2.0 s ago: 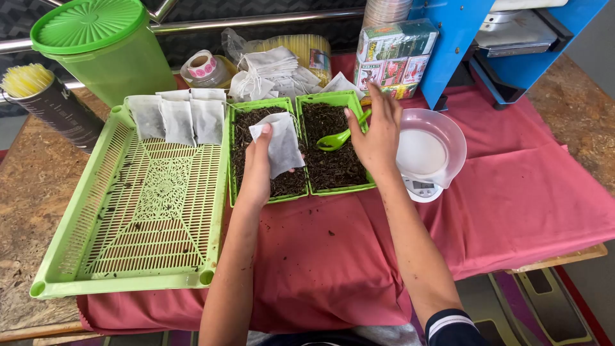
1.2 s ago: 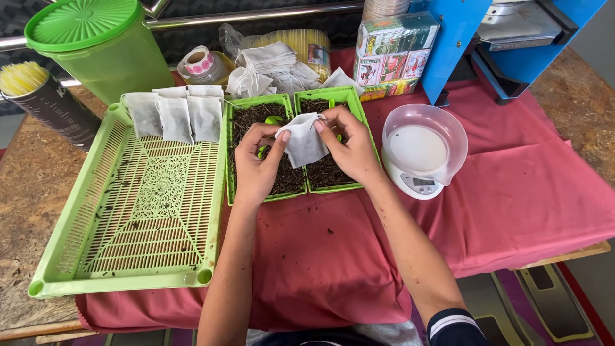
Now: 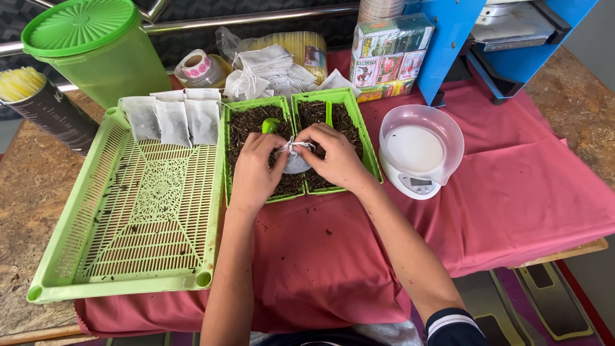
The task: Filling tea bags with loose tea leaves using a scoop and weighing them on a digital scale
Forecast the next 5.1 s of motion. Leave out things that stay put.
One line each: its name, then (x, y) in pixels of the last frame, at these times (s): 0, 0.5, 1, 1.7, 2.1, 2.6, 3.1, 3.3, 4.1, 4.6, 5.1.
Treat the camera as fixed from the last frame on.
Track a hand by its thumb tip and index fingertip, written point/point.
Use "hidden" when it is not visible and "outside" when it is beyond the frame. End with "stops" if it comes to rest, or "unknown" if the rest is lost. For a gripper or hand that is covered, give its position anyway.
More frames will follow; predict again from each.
white drawstring tea bag: (295, 158) (294, 161) (296, 158) (296, 148) (291, 148) (260, 141) (267, 143) (316, 146) (424, 115) (425, 120) (418, 117)
left hand: (285, 151)/(285, 149) (284, 155)/(283, 155) (284, 148)/(283, 150) (288, 143)/(282, 141) (286, 143)/(282, 143) (258, 139)/(254, 133) (264, 138)/(261, 139) (314, 146)/(306, 146) (422, 102)/(424, 98) (424, 107)/(425, 103) (404, 92)/(396, 86)
right hand: (299, 148)/(296, 146) (297, 154)/(300, 151) (297, 148)/(301, 146) (307, 129)/(304, 124) (309, 131)/(314, 119) (431, 246)/(438, 222) (434, 219)/(430, 199) (430, 218)/(429, 201) (452, 211)/(473, 182) (449, 210)/(466, 182) (450, 210)/(463, 184)

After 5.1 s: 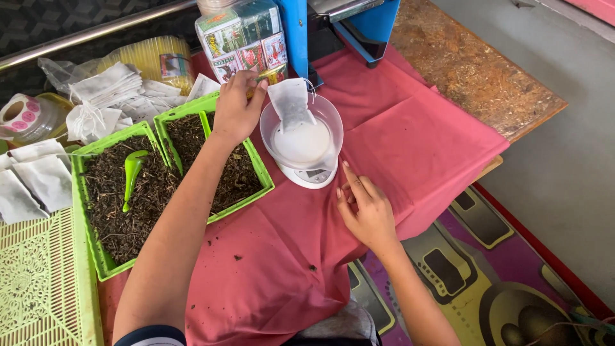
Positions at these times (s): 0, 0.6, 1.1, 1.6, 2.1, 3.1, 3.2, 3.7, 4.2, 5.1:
white drawstring tea bag: (291, 104) (291, 104) (292, 103) (293, 104) (293, 103) (292, 104) (292, 103) (302, 101) (249, 63) (109, 183)
left hand: (265, 83)/(257, 78) (264, 85)/(258, 82) (271, 91)/(267, 87) (275, 93)/(269, 86) (278, 94)/(269, 85) (273, 93)/(271, 88) (272, 92)/(271, 88) (285, 84)/(287, 81) (210, 59)/(209, 52) (72, 191)/(65, 190)
right hand: (342, 192)/(343, 164) (350, 196)/(337, 188) (340, 199)/(328, 185) (332, 203)/(319, 176) (332, 203)/(318, 177) (328, 201)/(318, 191) (328, 201)/(318, 192) (326, 202)/(320, 195) (326, 203)/(325, 193) (133, 202)/(144, 195)

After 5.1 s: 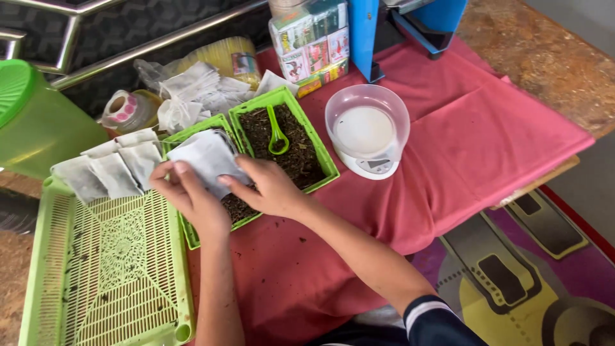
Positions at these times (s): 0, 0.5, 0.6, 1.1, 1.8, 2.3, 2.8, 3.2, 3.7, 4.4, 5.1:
white drawstring tea bag: (208, 161) (232, 139) (228, 139) (229, 138) (228, 132) (222, 131) (230, 122) (231, 120) (229, 124) (243, 142) (242, 151)
left hand: (177, 168)/(172, 166) (239, 162)/(231, 161) (234, 162)/(229, 163) (238, 162)/(231, 160) (230, 161)/(229, 157) (224, 161)/(226, 158) (224, 161)/(223, 154) (223, 161)/(224, 157) (221, 162)/(222, 159) (244, 167)/(240, 166) (240, 166)/(238, 161)
right hand: (224, 179)/(231, 174) (250, 156)/(248, 147) (250, 158)/(247, 149) (247, 158)/(245, 154) (249, 150)/(249, 143) (246, 154)/(244, 151) (257, 144)/(252, 147) (258, 144)/(253, 143) (255, 148)/(250, 147) (252, 150)/(253, 147) (250, 153)/(250, 151)

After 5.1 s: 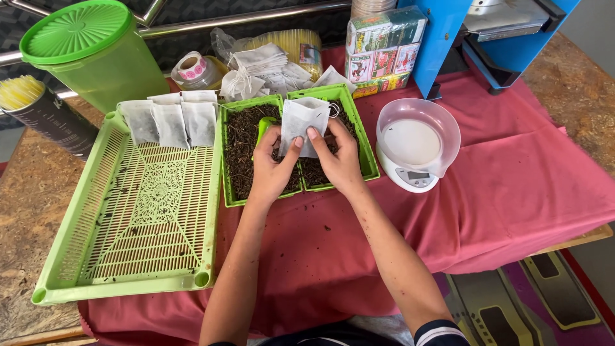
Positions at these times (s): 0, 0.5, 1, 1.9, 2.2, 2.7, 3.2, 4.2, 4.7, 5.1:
white drawstring tea bag: (304, 127) (298, 131) (299, 134) (200, 169) (149, 154) (143, 134) stops
white drawstring tea bag: hidden hidden hidden hidden hidden hidden (255, 60) (256, 61) (256, 62) (257, 33)
left hand: (298, 140)/(296, 135) (298, 138)/(294, 135) (298, 141)/(294, 130) (173, 159)/(162, 174) (134, 140)/(126, 138) (119, 117)/(99, 112) (244, 70)/(245, 58) (245, 68)/(239, 59) (241, 61)/(238, 60) (233, 23)/(227, 14)
right hand: (311, 129)/(310, 128) (303, 133)/(304, 124) (304, 134)/(304, 124) (201, 147)/(202, 138) (148, 138)/(154, 135) (152, 110)/(161, 102) (268, 72)/(266, 66) (273, 64)/(273, 59) (253, 72)/(266, 61) (273, 27)/(273, 25)

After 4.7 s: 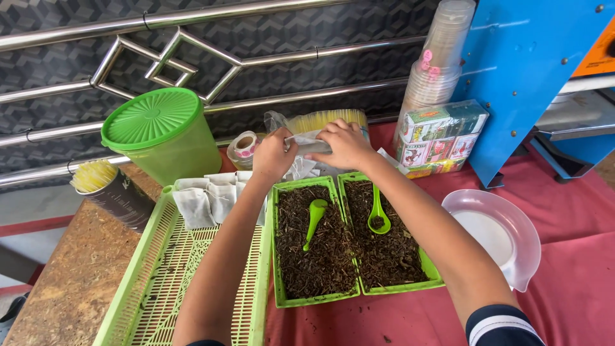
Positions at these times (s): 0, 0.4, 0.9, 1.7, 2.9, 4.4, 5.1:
white drawstring tea bag: (309, 145) (317, 126) (351, 142) (365, 225) (361, 223) (332, 237) (334, 230)
left hand: (295, 143)/(291, 141) (296, 119)/(292, 112) (335, 162)/(330, 162) (353, 236)/(350, 237) (359, 240)/(359, 239) (347, 236)/(334, 219) (345, 233)/(329, 213)
right hand: (307, 156)/(318, 143) (330, 120)/(330, 117) (375, 175)/(370, 167) (366, 235)/(376, 238) (371, 242)/(366, 235) (371, 189)/(381, 175) (378, 220)/(374, 208)

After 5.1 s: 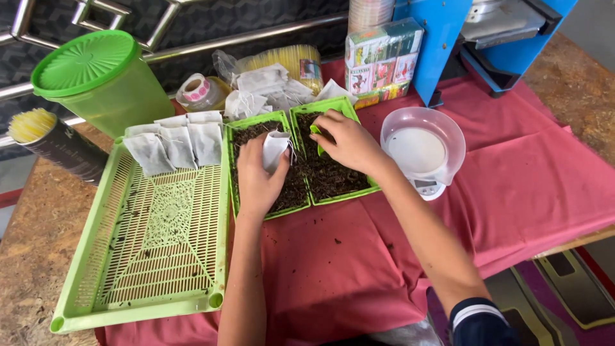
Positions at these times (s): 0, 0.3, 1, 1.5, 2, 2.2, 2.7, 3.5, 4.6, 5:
white drawstring tea bag: (276, 151) (284, 157) (293, 157) (294, 156) (297, 161) (297, 163) (298, 165) (281, 158) (275, 156) (288, 158)
green plastic scoop: (319, 136) (333, 129) (335, 140) (340, 137) (342, 136) (343, 133) (332, 138) (303, 145) (324, 136) (339, 143)
left hand: (286, 152)/(270, 136) (289, 165)/(282, 143) (292, 174)/(293, 145) (292, 171)/(294, 142) (295, 175)/(297, 138) (297, 177)/(298, 140) (299, 176)/(300, 141) (290, 163)/(278, 134) (286, 156)/(275, 137) (295, 166)/(288, 139)
right hand: (317, 138)/(314, 129) (334, 125)/(331, 117) (337, 127)/(338, 137) (347, 118)/(344, 132) (352, 116)/(344, 128) (354, 115)/(345, 127) (337, 120)/(330, 132) (306, 147)/(295, 138) (323, 136)/(319, 131) (346, 122)/(343, 136)

